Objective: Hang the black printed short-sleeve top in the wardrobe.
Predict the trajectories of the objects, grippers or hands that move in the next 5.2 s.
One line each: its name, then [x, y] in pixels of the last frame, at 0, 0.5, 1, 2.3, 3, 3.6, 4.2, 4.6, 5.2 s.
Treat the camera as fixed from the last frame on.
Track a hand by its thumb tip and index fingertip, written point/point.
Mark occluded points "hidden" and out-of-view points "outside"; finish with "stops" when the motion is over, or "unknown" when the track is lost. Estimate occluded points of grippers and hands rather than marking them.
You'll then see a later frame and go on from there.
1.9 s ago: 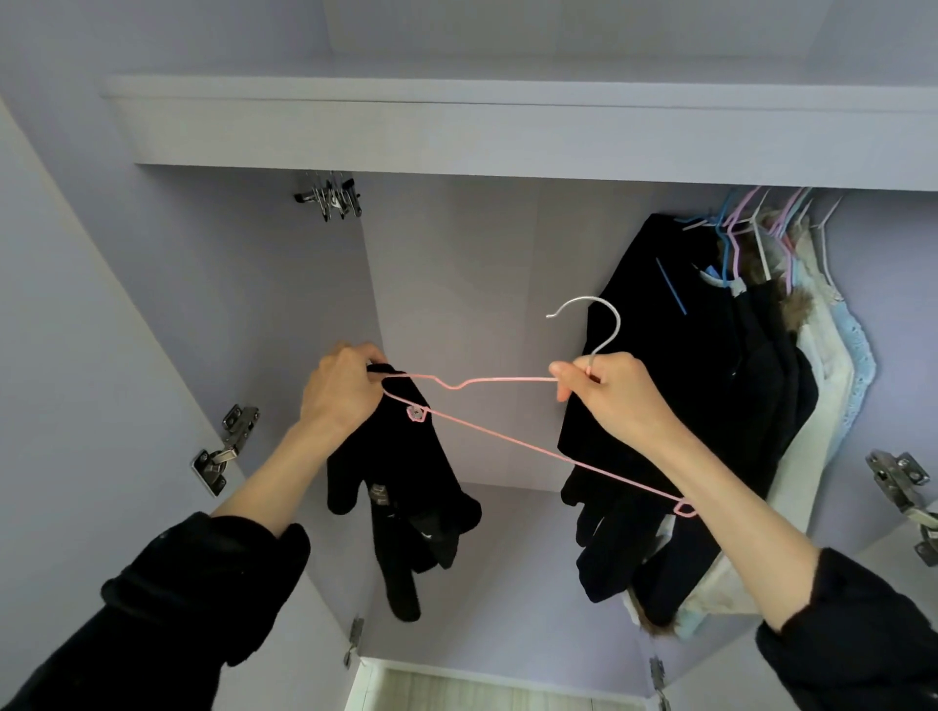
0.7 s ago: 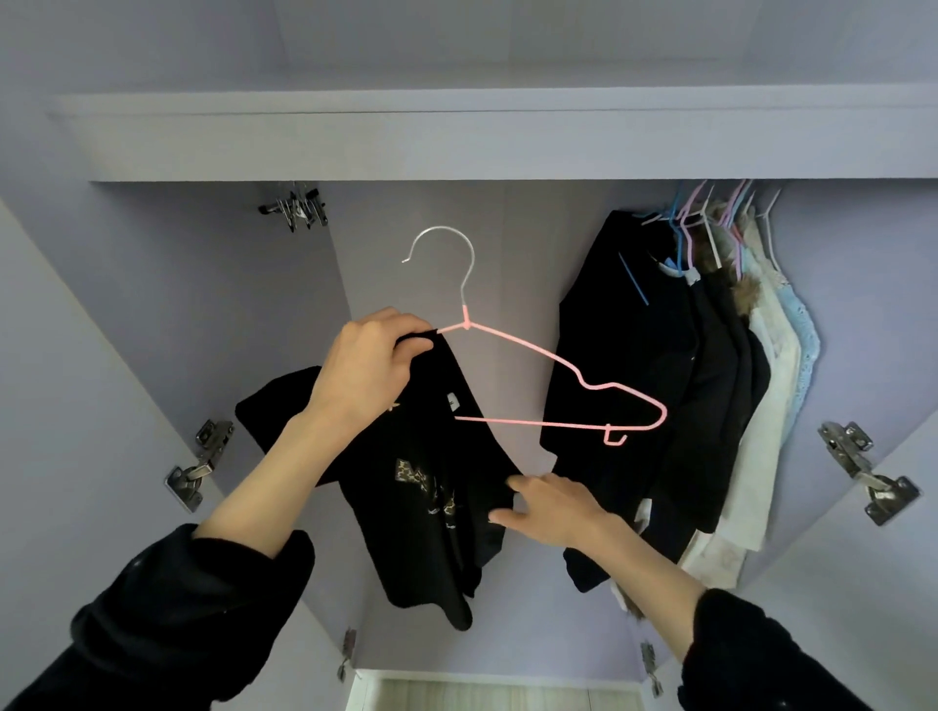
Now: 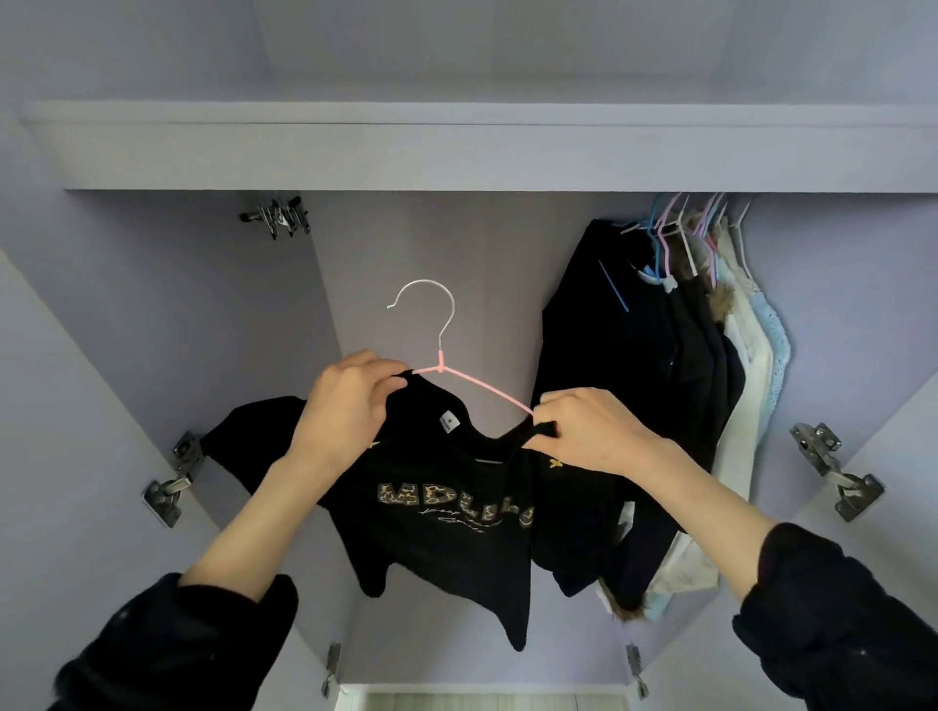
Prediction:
pink wire hanger: [441, 369] [476, 373] [523, 377] [612, 265] [639, 254] [653, 242] [680, 245] hidden hidden
black printed short-sleeve top: [440, 498] [464, 510] [510, 508] [570, 395] [586, 372] [595, 373] [587, 363] [587, 363] hidden
left hand: [395, 375]/[407, 369] [428, 384]/[441, 372] [422, 408]/[425, 385] [455, 256]/[520, 170] [463, 255]/[524, 167] [463, 276]/[522, 173] [624, 482]/[640, 433] outside unknown
right hand: [518, 435]/[529, 430] [489, 378]/[482, 392] [535, 380]/[523, 385] [599, 309]/[590, 277] [625, 282]/[625, 248] [648, 279]/[652, 254] [751, 498]/[728, 470] outside unknown

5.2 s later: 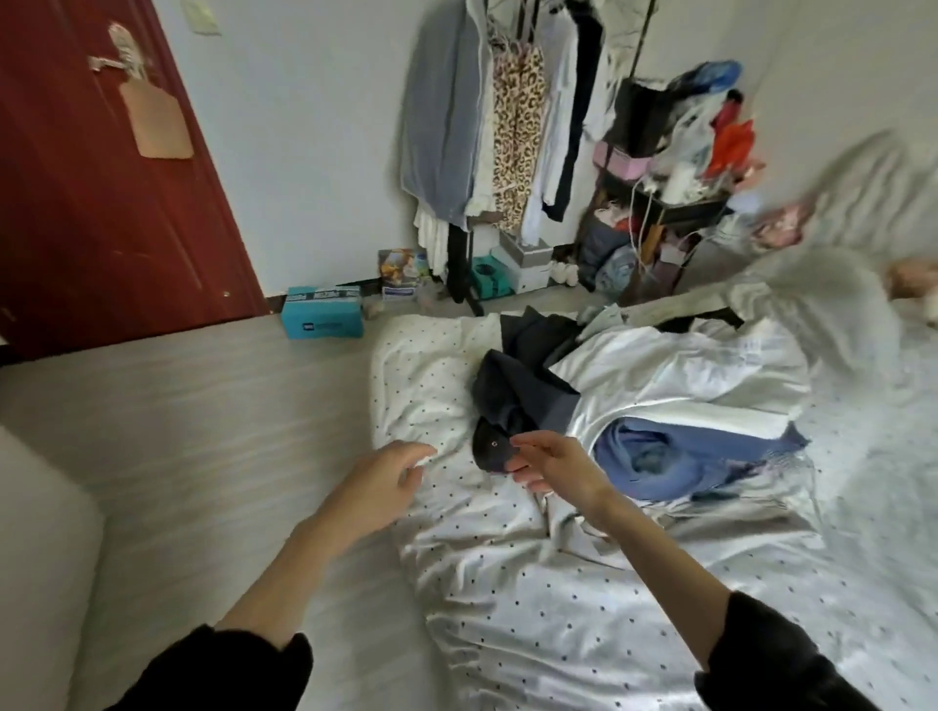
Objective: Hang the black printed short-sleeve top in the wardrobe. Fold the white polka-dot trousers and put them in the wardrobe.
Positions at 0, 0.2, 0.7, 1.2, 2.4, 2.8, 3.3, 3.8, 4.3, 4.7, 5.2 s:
white polka-dot trousers: [667, 374] [667, 374] [667, 374] [648, 377] hidden outside outside outside outside outside outside
left hand: [421, 466]/[437, 448] [511, 432]/[522, 421] [603, 353]/[608, 344] [632, 335]/[621, 329] unknown
right hand: [522, 449]/[508, 445] [608, 432]/[593, 427] [689, 371]/[704, 374] [735, 369]/[733, 371] unknown

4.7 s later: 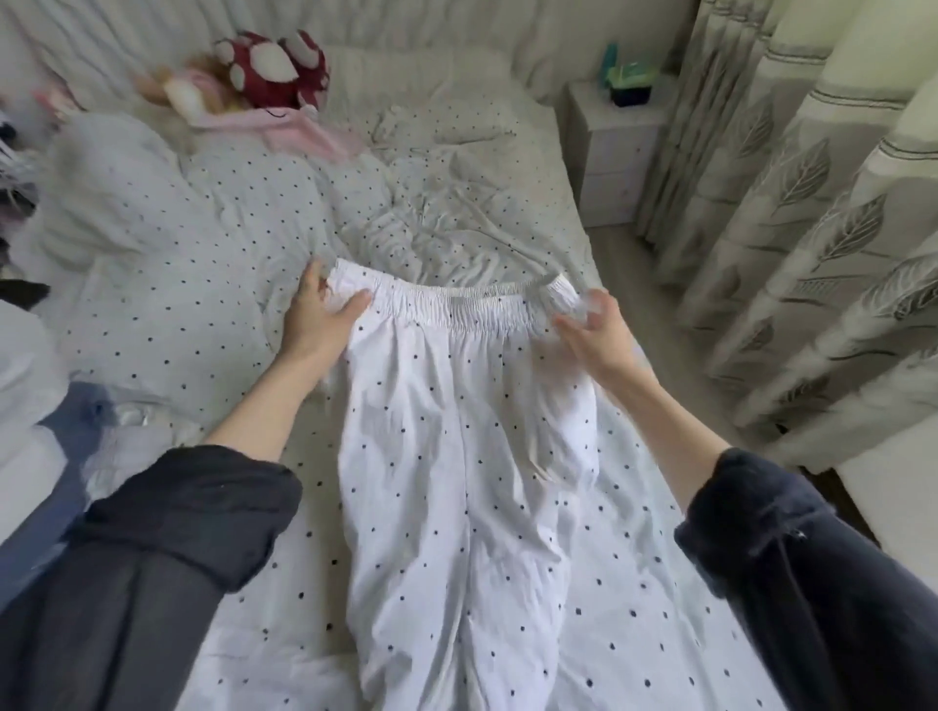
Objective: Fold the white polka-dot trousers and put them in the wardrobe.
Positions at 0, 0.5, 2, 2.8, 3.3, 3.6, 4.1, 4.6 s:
white polka-dot trousers: [462, 491] [450, 589] [414, 694] outside outside outside outside outside
left hand: [366, 289]/[322, 259] [368, 586]/[360, 612] outside outside outside outside outside outside
right hand: [552, 315]/[581, 294] [560, 570]/[556, 609] outside outside outside outside outside outside

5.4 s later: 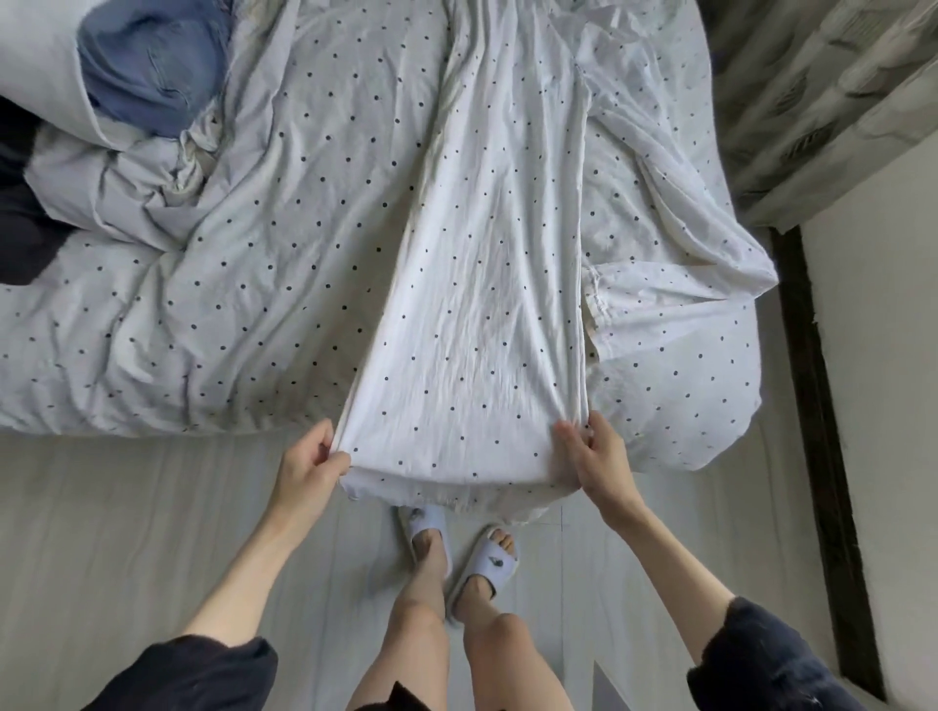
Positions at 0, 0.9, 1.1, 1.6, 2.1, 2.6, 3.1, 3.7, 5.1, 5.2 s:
white polka-dot trousers: [506, 249] [548, 208] [550, 201] [578, 227] [570, 237] [553, 244] [578, 240] [567, 253] [558, 224] [565, 224]
left hand: [345, 465]/[328, 460] [605, 321]/[615, 268] [625, 313]/[623, 298] [585, 514]/[577, 503] [581, 388]/[581, 388] [650, 318]/[644, 330] [548, 341]/[542, 351] [519, 411]/[520, 403] [517, 288]/[508, 285] [552, 286]/[543, 281]
right hand: [557, 418]/[561, 432] [650, 344]/[646, 355] [643, 344]/[648, 349] [682, 497]/[698, 500] [690, 496]/[700, 498] [684, 358]/[690, 379] [717, 412]/[728, 433] [695, 464]/[711, 453] [534, 431]/[520, 421] [577, 449]/[560, 440]

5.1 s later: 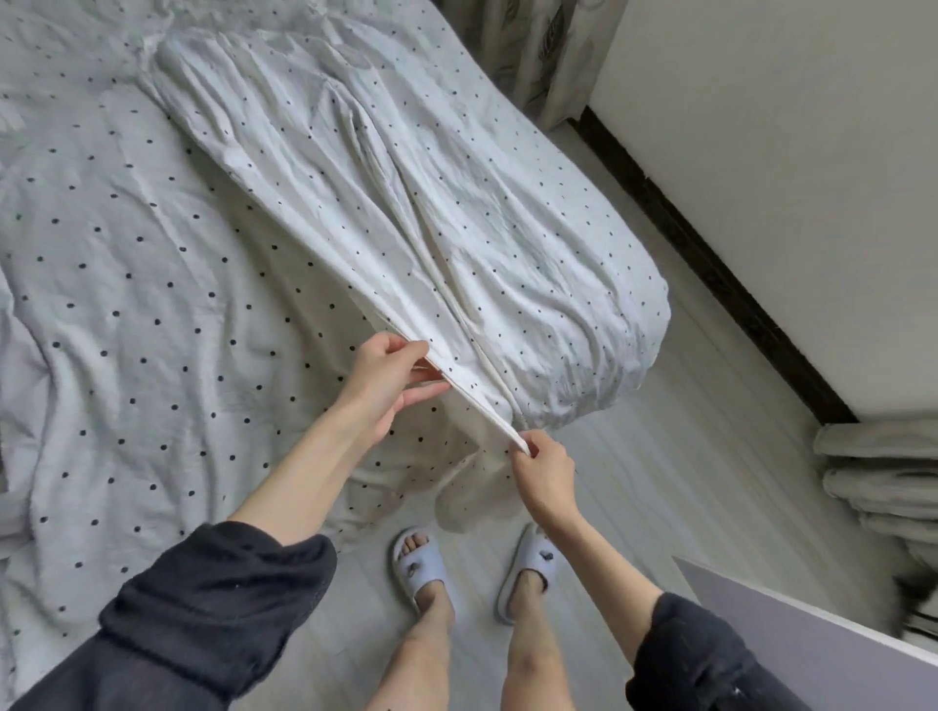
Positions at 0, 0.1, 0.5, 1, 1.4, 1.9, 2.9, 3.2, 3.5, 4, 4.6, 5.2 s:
white polka-dot trousers: [418, 257] [424, 252] [476, 229] [484, 209] [460, 204] [421, 201] [408, 162] [408, 165] [413, 163] [439, 186] [485, 224] [506, 268]
left hand: [426, 346]/[416, 350] [456, 324]/[446, 326] [571, 245]/[568, 249] [589, 242]/[595, 240] [531, 218]/[512, 213] [325, 119]/[324, 120] outside [351, 21]/[339, 11] [383, 31]/[370, 6] [494, 198]/[489, 165] [489, 345]/[451, 330] [540, 414]/[538, 414]
right hand: [525, 452]/[508, 454] [570, 441]/[552, 445] [654, 372]/[659, 387] [663, 356]/[678, 362] [629, 283]/[624, 294] [450, 144]/[450, 141] [427, 47]/[421, 60] [430, 73]/[428, 90] [439, 96]/[441, 109] [548, 215]/[575, 216] [637, 326]/[659, 331] [645, 373]/[669, 379]

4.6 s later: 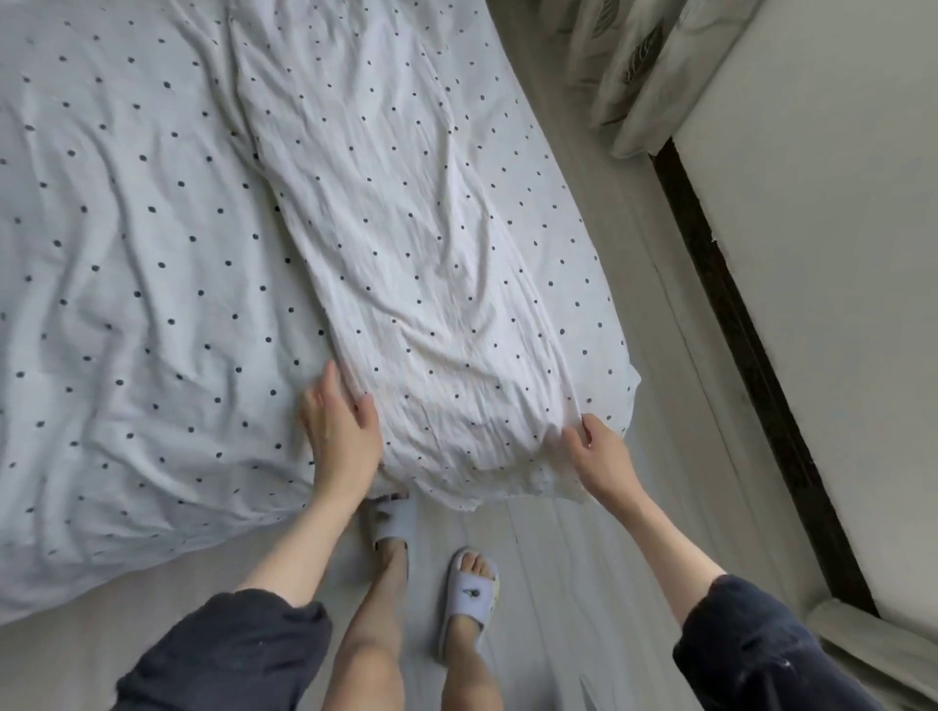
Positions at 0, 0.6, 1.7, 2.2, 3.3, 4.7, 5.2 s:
white polka-dot trousers: [418, 249] [433, 310] [429, 352] [372, 212] [393, 211] [358, 110] [356, 128]
left hand: [365, 394]/[331, 361] [418, 489]/[417, 488] [396, 619]/[401, 625] [323, 348]/[338, 353] [389, 462]/[381, 465] [302, 256]/[300, 274] [345, 276]/[328, 305]
right hand: [569, 427]/[587, 446] [559, 488]/[581, 508] [630, 578]/[651, 591] [554, 277]/[546, 301] [578, 399]/[605, 391] [480, 221]/[495, 225] [495, 236]/[511, 228]

